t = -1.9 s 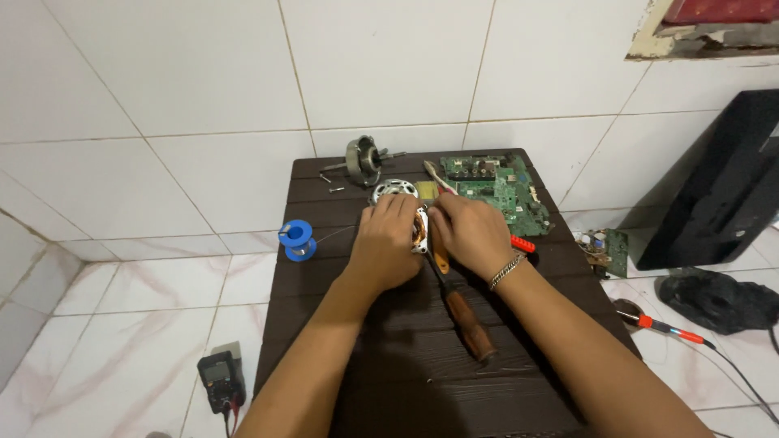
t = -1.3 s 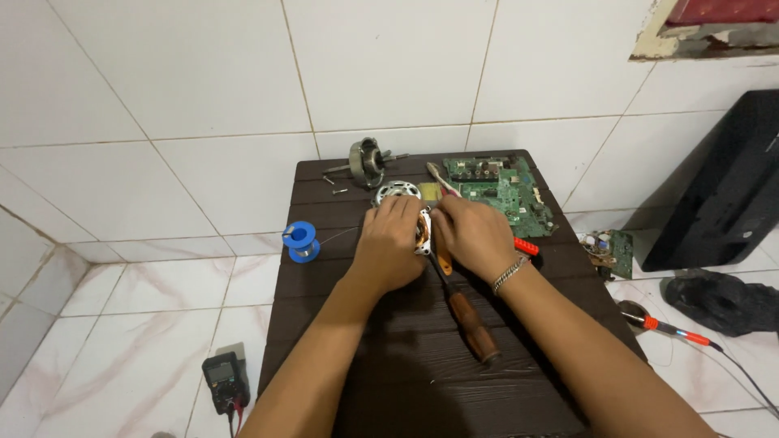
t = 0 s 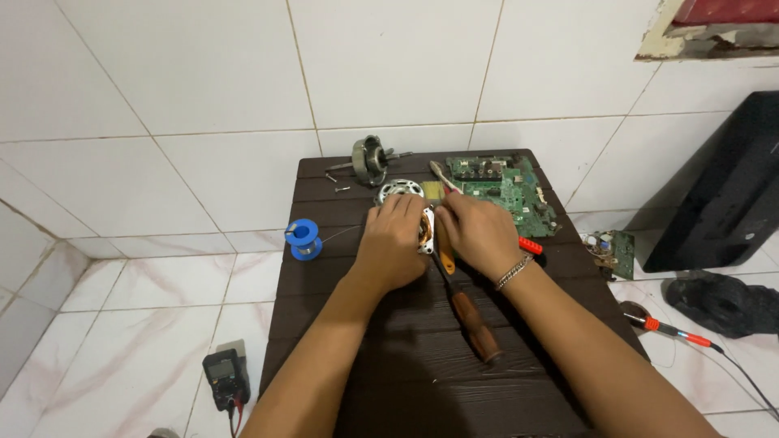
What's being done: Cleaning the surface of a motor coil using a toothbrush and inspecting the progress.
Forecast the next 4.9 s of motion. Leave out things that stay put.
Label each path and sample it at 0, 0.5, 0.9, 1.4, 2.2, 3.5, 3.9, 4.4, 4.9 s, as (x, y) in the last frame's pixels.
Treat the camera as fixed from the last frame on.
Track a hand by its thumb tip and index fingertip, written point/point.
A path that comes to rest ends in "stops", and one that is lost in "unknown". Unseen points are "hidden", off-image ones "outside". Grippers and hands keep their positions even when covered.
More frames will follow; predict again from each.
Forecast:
orange-red utility knife: (527, 245) (532, 248) (535, 242) (534, 242) (531, 244) (534, 238) (536, 235) (535, 226) (534, 236)

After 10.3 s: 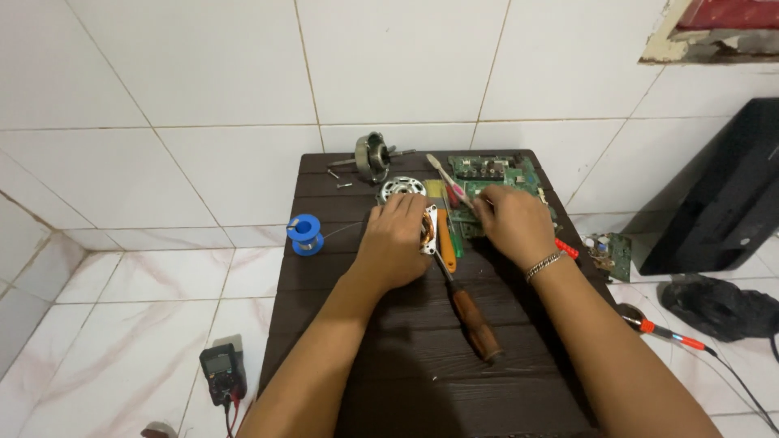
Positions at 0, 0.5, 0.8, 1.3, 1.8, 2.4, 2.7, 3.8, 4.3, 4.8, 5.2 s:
copper-wound motor stator coil: (426, 229) (426, 227) (427, 226) (416, 214) (421, 216) (408, 206) (379, 192) (418, 218) (423, 229) (427, 234) (428, 234)
white and pink toothbrush: (456, 189) (456, 189) (460, 191) (449, 171) (445, 170) (454, 168) (429, 206) (464, 196) stops
orange-red utility knife: (562, 247) (552, 250) (541, 248) (541, 248) (541, 248) (541, 248) (541, 248) (470, 263) (504, 280) (544, 241) (542, 243)
left hand: (419, 253)/(428, 208) (414, 254)/(429, 198) (415, 252)/(426, 190) (412, 234)/(412, 174) (424, 226)/(419, 180) (413, 213)/(401, 168) (396, 215)/(366, 161) (416, 236)/(417, 177) (411, 246)/(429, 186) (424, 259)/(437, 203) (426, 261)/(438, 204)
right hand: (480, 205)/(485, 205) (471, 204)/(476, 202) (468, 211)/(476, 209) (459, 200)/(456, 179) (454, 195)/(455, 185) (467, 192)/(457, 187) (453, 216)/(450, 219) (479, 273)/(481, 256) (479, 274)/(479, 264) (454, 219)/(455, 213) (456, 216)/(453, 208)

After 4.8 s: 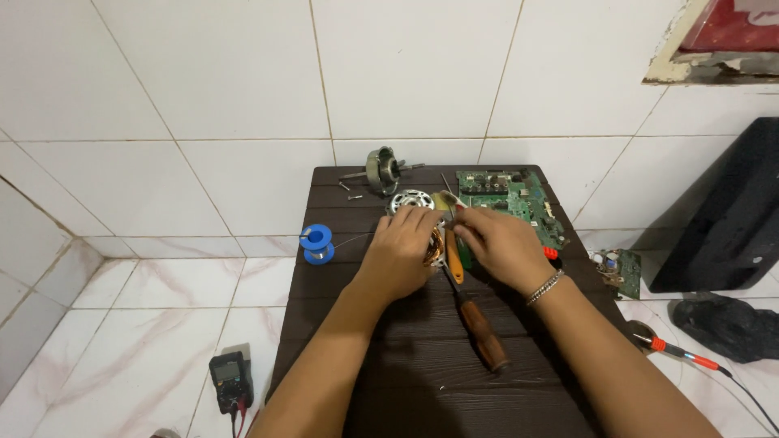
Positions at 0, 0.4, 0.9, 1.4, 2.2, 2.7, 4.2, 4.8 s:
left hand: (430, 268)/(443, 213) (431, 270)/(444, 215) (432, 271)/(445, 215) (433, 270)/(444, 215) (433, 272)/(441, 215) (443, 269)/(436, 209) (445, 195)/(430, 168) (449, 203)/(426, 169)
right hand: (459, 229)/(461, 223) (461, 227)/(459, 219) (460, 229)/(463, 228) (461, 229)/(464, 228) (464, 227)/(464, 227) (455, 231)/(454, 224) (477, 232)/(477, 217) (466, 227)/(461, 212)

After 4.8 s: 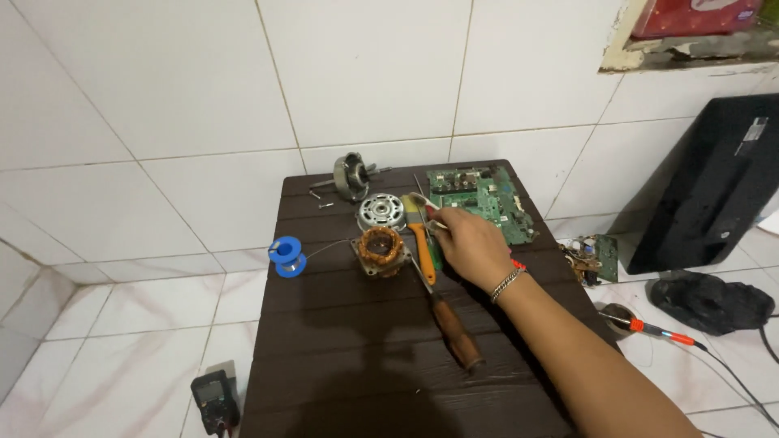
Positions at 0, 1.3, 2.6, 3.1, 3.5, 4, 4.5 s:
copper-wound motor stator coil: (380, 252) (380, 252) (394, 249) (394, 252) (401, 251) stops
left hand: (411, 215)/(385, 182) (439, 195)/(392, 146) (419, 276)/(401, 225) (427, 277)/(401, 225) (401, 230)/(404, 229) stops
right hand: (440, 233)/(434, 218) (438, 232)/(436, 220) (425, 242)/(425, 236) (424, 243)/(432, 242) stops

